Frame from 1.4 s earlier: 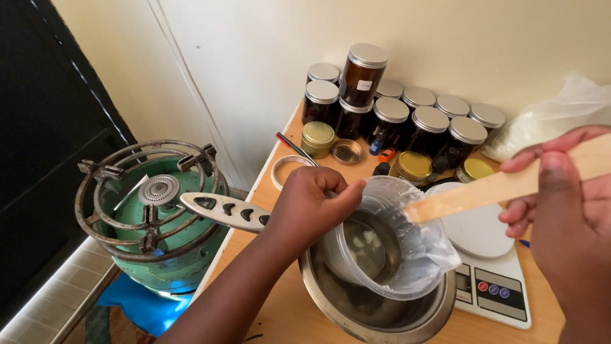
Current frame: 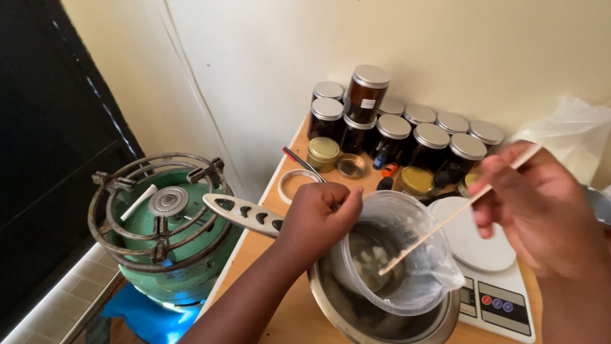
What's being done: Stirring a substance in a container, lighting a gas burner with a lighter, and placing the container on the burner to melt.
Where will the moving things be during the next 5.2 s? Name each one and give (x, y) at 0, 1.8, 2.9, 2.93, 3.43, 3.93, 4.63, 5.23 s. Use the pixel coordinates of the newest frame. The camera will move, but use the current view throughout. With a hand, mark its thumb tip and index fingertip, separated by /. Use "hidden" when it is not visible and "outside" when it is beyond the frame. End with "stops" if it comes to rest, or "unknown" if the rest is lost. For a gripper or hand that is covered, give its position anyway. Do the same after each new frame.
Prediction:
wooden stirring stick: (460, 209) hidden (532, 208) (533, 211) (512, 204) (533, 240) (513, 212) (503, 221)

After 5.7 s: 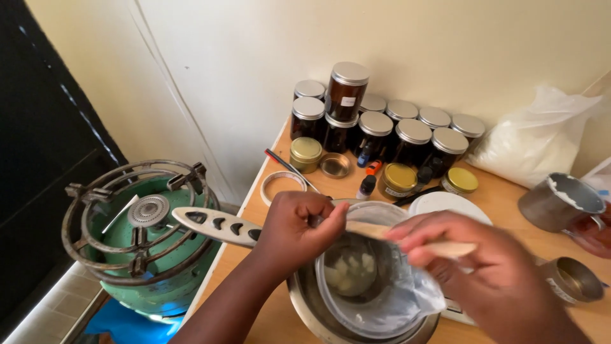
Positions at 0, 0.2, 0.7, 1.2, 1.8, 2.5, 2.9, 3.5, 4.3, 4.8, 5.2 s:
wooden stirring stick: (406, 237) (374, 267) (398, 233) (403, 252) (408, 252) (412, 243) (416, 248) (419, 249) (404, 266) (363, 239) (391, 268)
left hand: (346, 207)/(316, 234) (348, 208)/(323, 237) (347, 210)/(323, 238) (350, 215)/(329, 241) (351, 215)/(332, 243) (351, 216)/(334, 243) (351, 216)/(331, 244) stops
right hand: (416, 253)/(404, 251) (388, 273)/(383, 269) (412, 238)/(396, 225) (413, 254)/(391, 243) (420, 247)/(400, 241) (428, 245)/(408, 238) (429, 248)/(407, 236) (430, 253)/(407, 242) (407, 270)/(384, 265) (395, 278)/(367, 259) (398, 265)/(377, 262)

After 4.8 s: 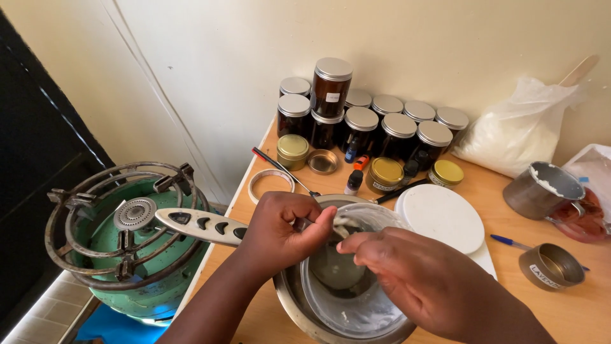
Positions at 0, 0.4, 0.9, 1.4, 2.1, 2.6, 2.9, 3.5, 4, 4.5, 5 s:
wooden stirring stick: (346, 234) (374, 262) (360, 259) (390, 236) (383, 247) (356, 223) (386, 231) (385, 231) (384, 231) (368, 232) (360, 239)
clear plastic measuring jug: (357, 270) (359, 272) (358, 271) (359, 270) (359, 270) (356, 269) (359, 270) (358, 270) (358, 256) (356, 253) (354, 253)
left hand: (335, 210)/(313, 238) (335, 210)/(312, 238) (334, 211)/(314, 237) (334, 210)/(315, 237) (335, 210)/(317, 236) (334, 209)/(310, 235) (334, 208)/(307, 236) (335, 209)/(312, 236) (326, 197)/(303, 225) (325, 195)/(296, 221) (324, 195)/(292, 222)
right hand: (378, 272)/(350, 254) (381, 259)/(362, 257) (375, 260)/(355, 253) (407, 239)/(389, 219) (392, 237)/(376, 235) (395, 255)/(371, 235) (405, 240)/(388, 230) (394, 247)/(378, 230) (403, 240)/(387, 230) (410, 255)/(392, 243) (375, 249)/(357, 240)

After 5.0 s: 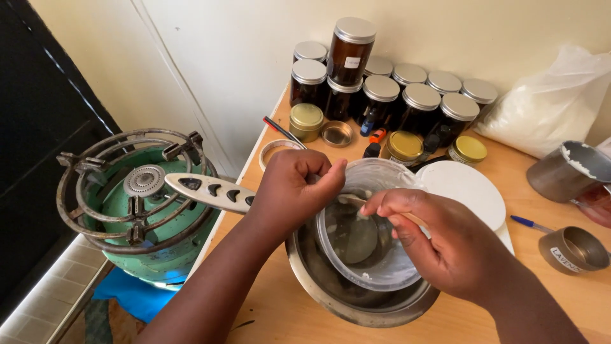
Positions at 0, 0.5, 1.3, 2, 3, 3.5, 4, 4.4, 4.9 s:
wooden stirring stick: (382, 210) (381, 228) (398, 228) (383, 228) (410, 215) (375, 218) (386, 203) (387, 228) (434, 197)
clear plastic measuring jug: (372, 226) (374, 231) (372, 239) (372, 238) (375, 238) (370, 240) (373, 239) stops
left hand: (342, 164)/(308, 191) (346, 167)/(314, 196) (348, 174)/(322, 203) (348, 173)/(315, 202) (347, 174)/(319, 202) stops
right hand: (398, 221)/(377, 211) (400, 214)/(387, 214) (416, 219)/(395, 215) (395, 217)/(392, 222) (423, 218)/(403, 211) (402, 209)/(390, 211) (418, 194)/(410, 193) (406, 209)/(396, 224) (469, 190)/(449, 183)

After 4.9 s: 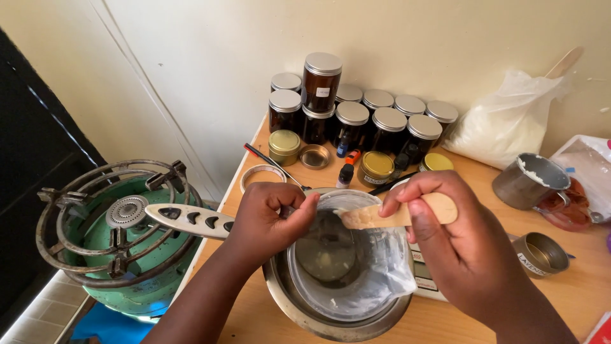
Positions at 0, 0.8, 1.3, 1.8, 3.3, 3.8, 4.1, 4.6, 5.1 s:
wooden stirring stick: (397, 213) (380, 216) (389, 206) (275, 262) stops
clear plastic measuring jug: (347, 255) (347, 256) (347, 253) (338, 242) (318, 238) stops
small lighter with blue top: hidden hidden hidden hidden hidden hidden (408, 152) (18, 309) (70, 230)
left hand: (316, 197)/(293, 225) (317, 197)/(294, 224) (315, 191)/(293, 222) (304, 185)/(290, 204) (255, 208)/(224, 228) (243, 178)/(232, 208) (119, 162)/(157, 188) (28, 293)/(41, 271) outside/(21, 249)
right hand: (414, 207)/(400, 201) (389, 212)/(375, 206) (404, 199)/(396, 187) (493, 151)/(459, 156) (350, 192)/(339, 210) (361, 205)/(352, 200) (404, 158)/(404, 146) outside (68, 243)/(74, 247)

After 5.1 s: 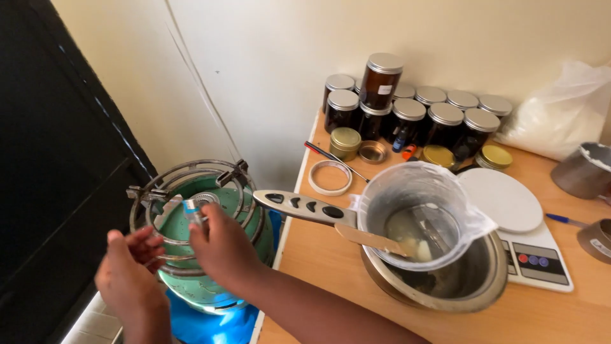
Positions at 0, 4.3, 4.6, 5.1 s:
left hand: (117, 235)/(151, 231) (234, 263)/(228, 257) (243, 244)/(237, 238) (255, 225)/(244, 217)
right hand: (192, 225)/(196, 229) (206, 170)/(219, 193) (220, 175)/(225, 192) unknown

